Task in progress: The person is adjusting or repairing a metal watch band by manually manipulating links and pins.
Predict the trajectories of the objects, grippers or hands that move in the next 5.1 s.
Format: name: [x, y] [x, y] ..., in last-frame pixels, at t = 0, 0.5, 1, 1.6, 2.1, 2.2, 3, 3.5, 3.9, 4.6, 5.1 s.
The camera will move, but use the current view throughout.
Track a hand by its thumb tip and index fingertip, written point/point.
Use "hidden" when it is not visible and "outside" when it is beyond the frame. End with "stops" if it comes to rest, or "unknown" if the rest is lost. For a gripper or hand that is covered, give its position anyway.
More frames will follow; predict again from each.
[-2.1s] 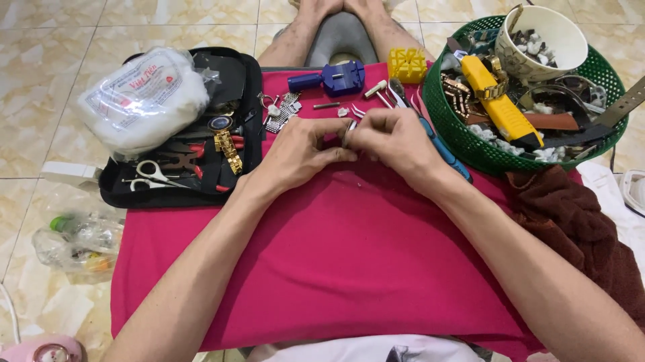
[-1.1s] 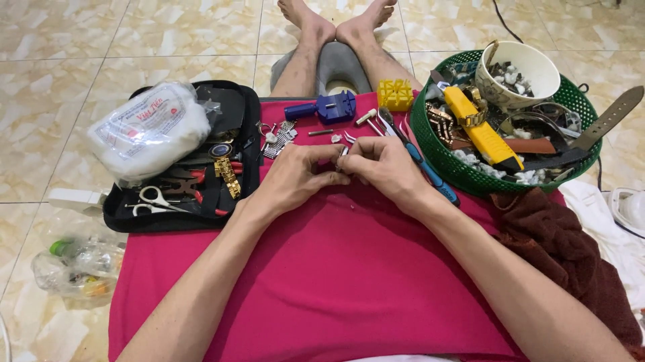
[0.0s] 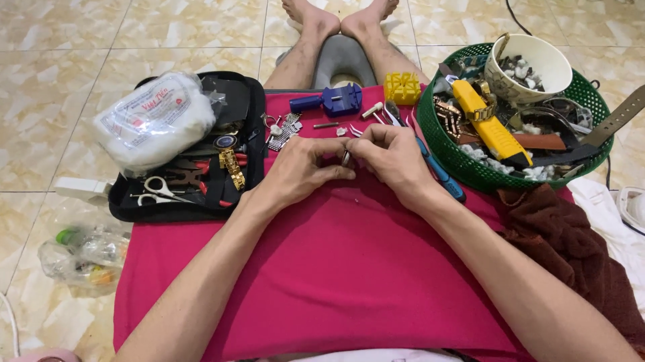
small round silver watch case: [347, 157] [347, 155] [348, 151] [348, 149] [347, 149] [349, 145] [348, 143] [344, 143] [347, 145] [348, 154] [343, 156]
left hand: [354, 175]/[345, 168] [354, 177]/[347, 169] [355, 175]/[347, 169] [356, 175]/[344, 170] [357, 165]/[348, 161] [352, 166]/[349, 160] [356, 162]/[347, 160] [355, 165]/[344, 158] [356, 162]/[342, 159] [358, 172]/[346, 169] [358, 169]/[347, 167]
right hand: [350, 148]/[354, 157] [349, 144]/[355, 155] [346, 160]/[350, 165] [347, 156]/[354, 163] [345, 145]/[349, 153] [345, 150]/[349, 157] [360, 133]/[359, 145] [356, 141]/[349, 132] [357, 140]/[350, 130] [352, 144]/[345, 133] [347, 151]/[340, 142]

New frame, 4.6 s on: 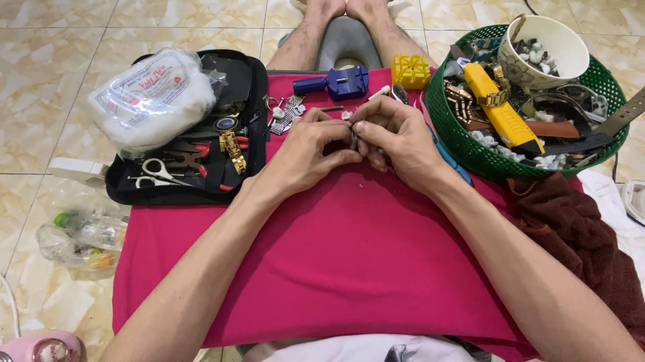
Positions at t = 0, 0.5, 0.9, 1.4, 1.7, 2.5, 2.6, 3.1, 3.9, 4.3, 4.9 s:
left hand: [363, 158]/[351, 154] [363, 154]/[352, 152] [358, 152]/[350, 149] [360, 155]/[349, 149] [359, 152]/[351, 145] stops
right hand: [358, 128]/[351, 116] [352, 136]/[345, 126] [352, 132]/[345, 122] [351, 131]/[343, 121] [351, 135]/[344, 125] [355, 126]/[347, 116] [355, 124]/[347, 114] [356, 122]/[349, 112] [355, 125]/[347, 115] [362, 112]/[355, 103] [360, 114]/[352, 106]

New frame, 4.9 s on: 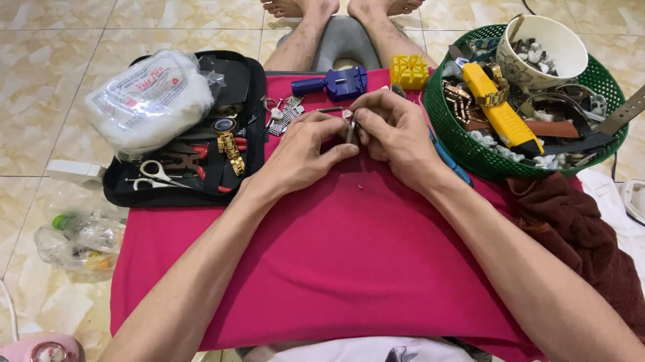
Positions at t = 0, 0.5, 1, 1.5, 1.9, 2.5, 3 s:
right hand: [358, 113]/[350, 105] [356, 116]/[348, 107] [353, 116]/[345, 107] [351, 116]/[341, 110] [351, 120]/[343, 114] [353, 117]/[344, 110] [349, 123]/[342, 114]

